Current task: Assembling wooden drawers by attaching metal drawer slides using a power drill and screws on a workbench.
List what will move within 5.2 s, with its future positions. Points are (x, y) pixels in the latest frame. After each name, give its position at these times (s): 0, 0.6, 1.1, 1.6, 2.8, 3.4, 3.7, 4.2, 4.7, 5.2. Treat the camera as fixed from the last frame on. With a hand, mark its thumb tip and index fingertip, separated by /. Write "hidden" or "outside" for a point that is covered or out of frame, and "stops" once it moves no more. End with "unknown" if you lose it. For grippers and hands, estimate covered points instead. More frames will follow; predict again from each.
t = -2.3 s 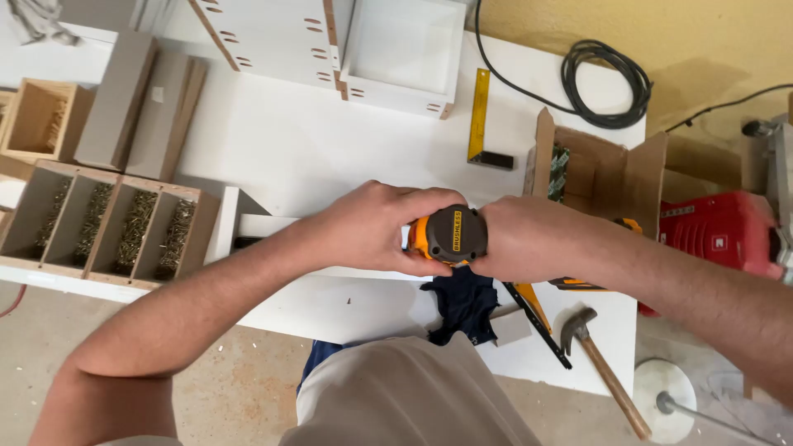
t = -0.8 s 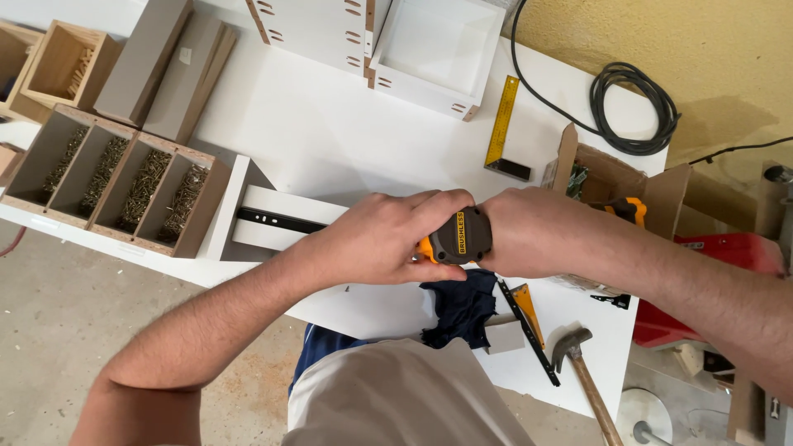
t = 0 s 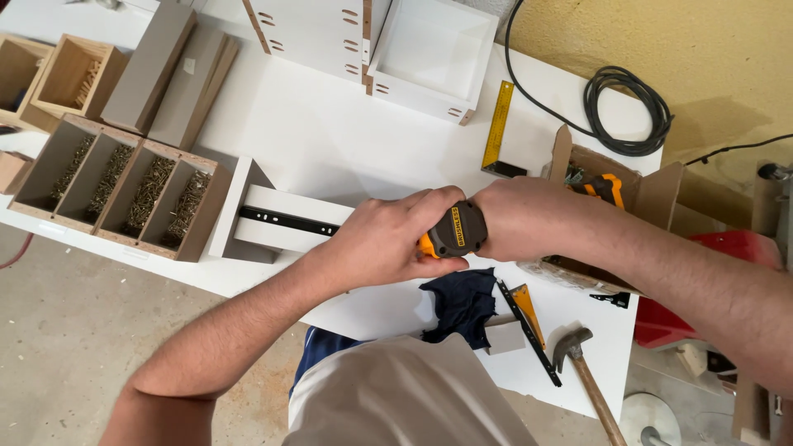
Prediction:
orange and black cordless drill: (452, 232) (444, 232) (446, 230) (449, 226) (442, 217) (446, 226) (462, 228) (525, 311) (490, 252) (484, 261)
white wooden drawer: (304, 216) (325, 209) (315, 203) (318, 204) (321, 210) (320, 214) (319, 213) (327, 219) (327, 219) (312, 223)
black metal drawer slide: (297, 223) (325, 222) (319, 220) (319, 219) (320, 222) (320, 226) (319, 227) (330, 231) (330, 231) (311, 245)
left hand: (462, 267)/(461, 194) (403, 267)/(391, 243) (404, 265)/(390, 239) (400, 263)/(395, 242) (402, 262)/(395, 243) (392, 253)/(395, 243) (395, 252)/(397, 237) (405, 264)/(406, 262) (231, 208)/(216, 185) (212, 230)/(195, 190)
right hand: (463, 256)/(490, 244) (467, 255)/(498, 254) (499, 257)/(479, 254) (477, 258)/(487, 255) (444, 249)/(481, 255) (445, 255)/(487, 262) (458, 262)/(500, 270) (496, 334)/(514, 329) (466, 248)/(478, 245) (463, 255)/(467, 255)

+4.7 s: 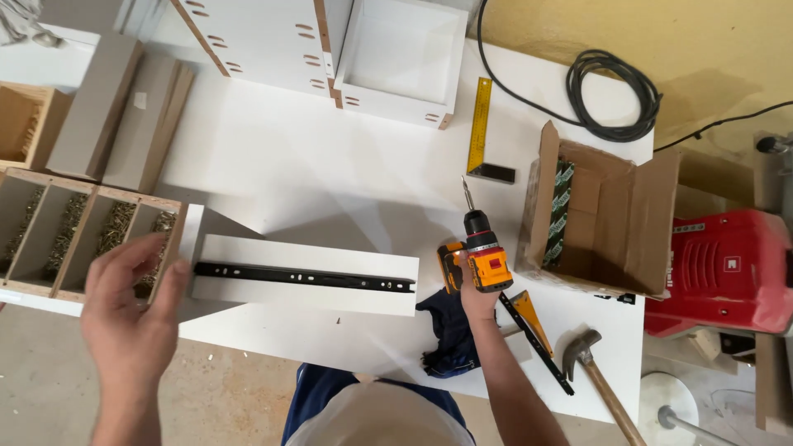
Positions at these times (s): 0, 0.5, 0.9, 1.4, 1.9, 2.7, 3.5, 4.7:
white wooden drawer: (301, 265) (285, 259) (286, 254) (298, 260) (305, 259) (296, 253) stops
black metal drawer slide: (305, 278) (286, 285) (289, 276) (309, 272) (315, 273) (300, 274) stops
left hand: (183, 264)/(161, 240) (171, 283)/(148, 239) (176, 272)/(151, 232) (183, 265)/(162, 215) (188, 260)/(162, 212) stops
right hand: (460, 258)/(472, 253) (458, 266)/(462, 265) (458, 301)/(473, 301) (419, 282)/(420, 287) (415, 283)/(422, 284) (411, 285)/(422, 289) (408, 283)/(410, 280) (410, 284)/(414, 274)

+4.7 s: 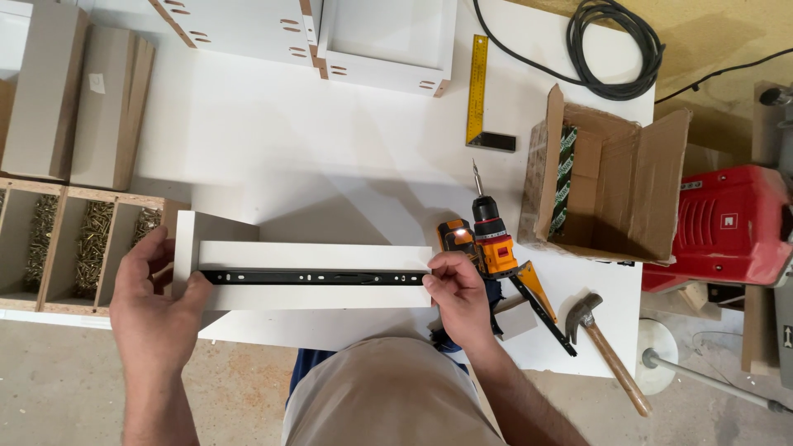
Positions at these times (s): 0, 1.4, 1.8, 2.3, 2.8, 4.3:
orange and black cordless drill: (494, 248) (494, 248) (494, 248) (489, 247) (553, 295) (439, 300)
white wooden drawer: (310, 261) (299, 269) (306, 266) (307, 338) (307, 338) (308, 322)
black metal drawer slide: (313, 278) (322, 277) (312, 278) (327, 287) (327, 287) (324, 299)
left hand: (198, 277)/(157, 232) (194, 278)/(153, 233) (183, 273)/(156, 234) (252, 295)/(234, 271) (414, 255)/(424, 243) (391, 278)/(401, 272)
right hand: (427, 278)/(431, 268) (425, 276)/(429, 265) (443, 294)/(442, 298) (459, 243)/(475, 231) (506, 305)/(522, 292) (465, 312)/(495, 304)

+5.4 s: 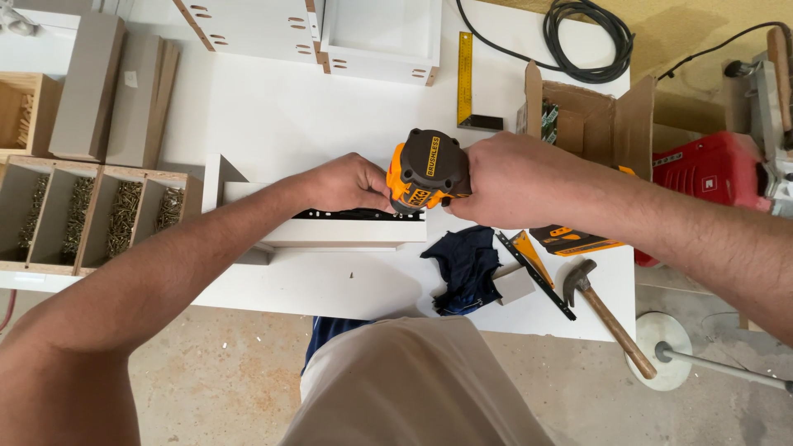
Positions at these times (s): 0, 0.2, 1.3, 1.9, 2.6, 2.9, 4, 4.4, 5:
orange and black cordless drill: (426, 171) (425, 172) (432, 191) (429, 190) (432, 190) (441, 195) (491, 320) (475, 309) (407, 331)
white wooden drawer: (322, 230) (321, 231) (326, 205) stops
small screw: (351, 275) (351, 275) (351, 275) (351, 275) (351, 275) (351, 275) hidden (366, 296) (269, 282)
left hand: (390, 210)/(398, 207) (391, 209)/(400, 206) (418, 234)/(441, 165) (419, 231)/(434, 161) (426, 229)/(429, 162) (432, 232)/(435, 165) (372, 275)/(371, 268) (347, 295)/(349, 293) (251, 279)/(256, 275)
right hand: (448, 195)/(474, 198) (450, 195)/(474, 199) (457, 206)/(490, 214) (457, 204)/(484, 207) (459, 194)/(489, 195) (463, 205)/(494, 210) (484, 339)/(475, 303) (464, 418)/(454, 387) (372, 438)/(374, 405)

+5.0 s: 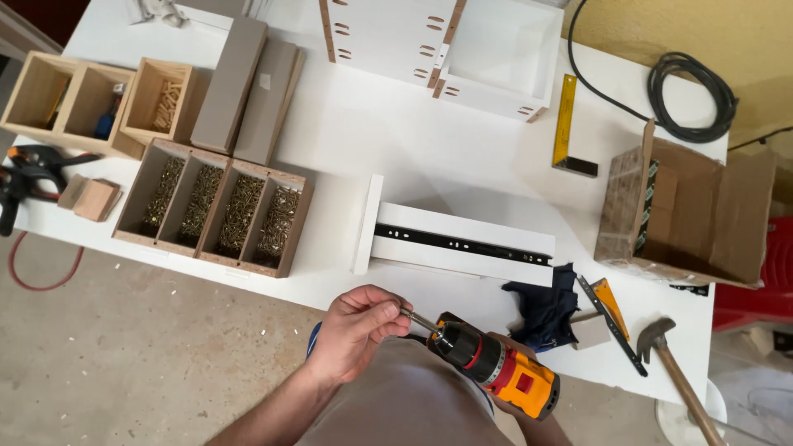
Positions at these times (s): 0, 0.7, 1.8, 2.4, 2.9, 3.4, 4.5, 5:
orange and black cordless drill: (503, 372) (546, 396) (540, 388) (555, 340) (624, 328) (637, 391) (549, 315) (458, 197)
black metal drawer slide: (462, 245) (462, 245) (466, 239) (439, 245) stops
small screw: (401, 310) (435, 306) (428, 316) (415, 237) hidden hidden (405, 294) hidden
left hand: (395, 307)/(399, 304) (366, 245)/(365, 222) (375, 230)/(366, 185) (417, 247)/(425, 231) (301, 259)/(306, 259) (390, 306)/(400, 299) (411, 297)/(406, 289) (399, 242)/(398, 229)
right hand: outside/(464, 439) (517, 326)/(529, 330) (520, 409)/(516, 388) (686, 433)/(688, 400) (609, 353)/(625, 320) (576, 389)/(577, 402) (569, 338)/(549, 315) (491, 237)/(524, 240)

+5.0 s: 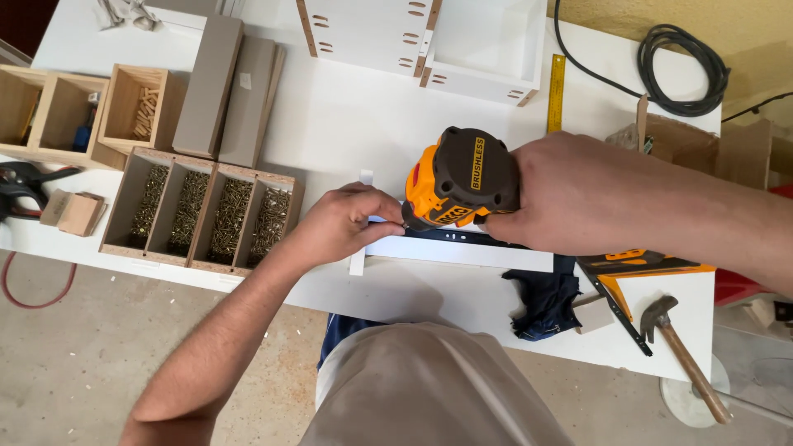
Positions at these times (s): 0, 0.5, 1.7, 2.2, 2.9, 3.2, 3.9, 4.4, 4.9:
orange and black cordless drill: (461, 180) (430, 187) (433, 189) (434, 189) (434, 196) (438, 201) (433, 210) stops
white wooden drawer: (452, 249) (452, 249) (452, 249) (452, 249) (431, 243) (411, 244) (383, 227) stops
black metal drawer slide: (461, 237) (461, 237) (461, 237) (461, 237) (380, 220) stops
left hand: (401, 232)/(399, 219) (391, 225)/(388, 217) (392, 225)/(385, 220) (393, 225)/(388, 221) (371, 224)/(356, 167) stops
right hand: (498, 220)/(532, 221) (465, 218)/(489, 215) (464, 221)/(490, 217) (463, 220)/(489, 217) (468, 225)/(496, 225) (467, 221)/(494, 227) (479, 219)/(491, 224) (485, 215)/(467, 228) (488, 213)/(465, 224)

